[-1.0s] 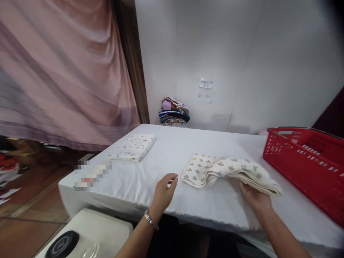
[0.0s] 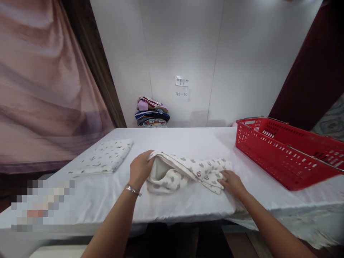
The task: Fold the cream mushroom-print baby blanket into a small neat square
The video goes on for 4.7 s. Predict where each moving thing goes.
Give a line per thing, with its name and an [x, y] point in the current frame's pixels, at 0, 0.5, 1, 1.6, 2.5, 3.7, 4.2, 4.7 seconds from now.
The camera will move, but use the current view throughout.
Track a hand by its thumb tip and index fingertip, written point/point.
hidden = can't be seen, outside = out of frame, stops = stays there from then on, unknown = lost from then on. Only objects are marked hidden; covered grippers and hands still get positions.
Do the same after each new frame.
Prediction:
cream mushroom-print baby blanket: [187, 172] [192, 174] [189, 167] [182, 153] [175, 174] [193, 180] [191, 159] [189, 134]
left hand: [154, 157]/[156, 153] [154, 170]/[155, 164] [149, 152]/[150, 151] [133, 118]/[132, 121] [191, 149]/[194, 154] [163, 192]/[159, 176] unknown
right hand: [220, 179]/[219, 172] [240, 153]/[238, 153] [235, 135]/[237, 136] [250, 114]/[250, 116] [213, 156]/[210, 155] [241, 173]/[233, 168] unknown

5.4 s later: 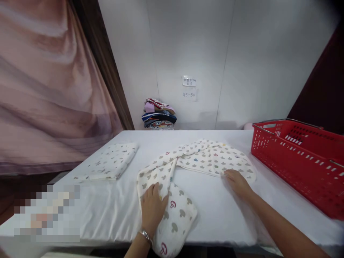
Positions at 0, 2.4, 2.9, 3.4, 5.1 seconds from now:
cream mushroom-print baby blanket: [180, 163] hidden hidden [194, 142] [186, 163]
red plastic basket: [304, 161] [304, 161] [304, 161] [304, 161] outside

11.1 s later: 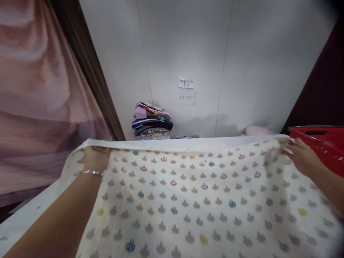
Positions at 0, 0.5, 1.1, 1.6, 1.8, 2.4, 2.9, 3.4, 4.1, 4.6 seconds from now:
cream mushroom-print baby blanket: [193, 197] [181, 188] [179, 185] [179, 206] [183, 225] [152, 239] [158, 226] [155, 220] [150, 246] [146, 254]
left hand: [91, 140]/[103, 139] [151, 167]/[151, 162] [133, 220]/[150, 204] unknown
right hand: [288, 141]/[288, 144] [233, 177]/[229, 170] [303, 216]/[284, 199] outside/[332, 242] outside/[322, 216] outside [254, 211]/[254, 205] [241, 186]/[241, 180] [227, 230]/[220, 218] [244, 246]/[231, 237]

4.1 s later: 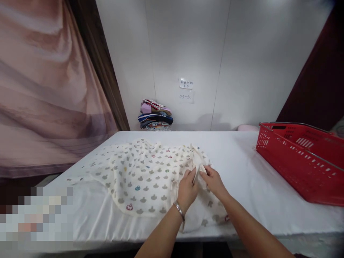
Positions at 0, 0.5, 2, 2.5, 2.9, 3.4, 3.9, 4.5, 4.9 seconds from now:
cream mushroom-print baby blanket: [159, 178] [157, 180] [195, 192] [194, 190] [192, 187] [203, 178] [195, 181] [182, 194] [181, 192]
left hand: [194, 181]/[198, 168] [203, 194]/[209, 179] [183, 164]/[185, 158] [178, 159]/[180, 158] [177, 153]/[178, 153] [170, 131]/[166, 134] [170, 148]/[167, 151] [174, 187]/[170, 188] [162, 216]/[164, 211]
right hand: [201, 171]/[198, 169] [208, 176]/[203, 175] unknown

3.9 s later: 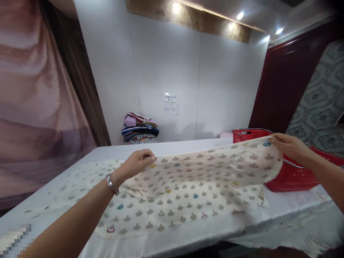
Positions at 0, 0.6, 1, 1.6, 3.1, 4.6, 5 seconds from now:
cream mushroom-print baby blanket: [180, 186] [169, 202] [168, 200] [183, 180] [188, 176] stops
left hand: [156, 158]/[153, 161] [160, 195]/[157, 198] [150, 229]/[151, 224] [156, 153]/[150, 154] [166, 217]/[165, 220] [133, 173]/[130, 178] [132, 177]/[129, 179]
right hand: [267, 140]/[266, 142] [273, 166]/[272, 167] [288, 185]/[287, 188] [240, 142]/[244, 143] [265, 191]/[260, 190] [178, 220]/[173, 217] [178, 221]/[173, 216]

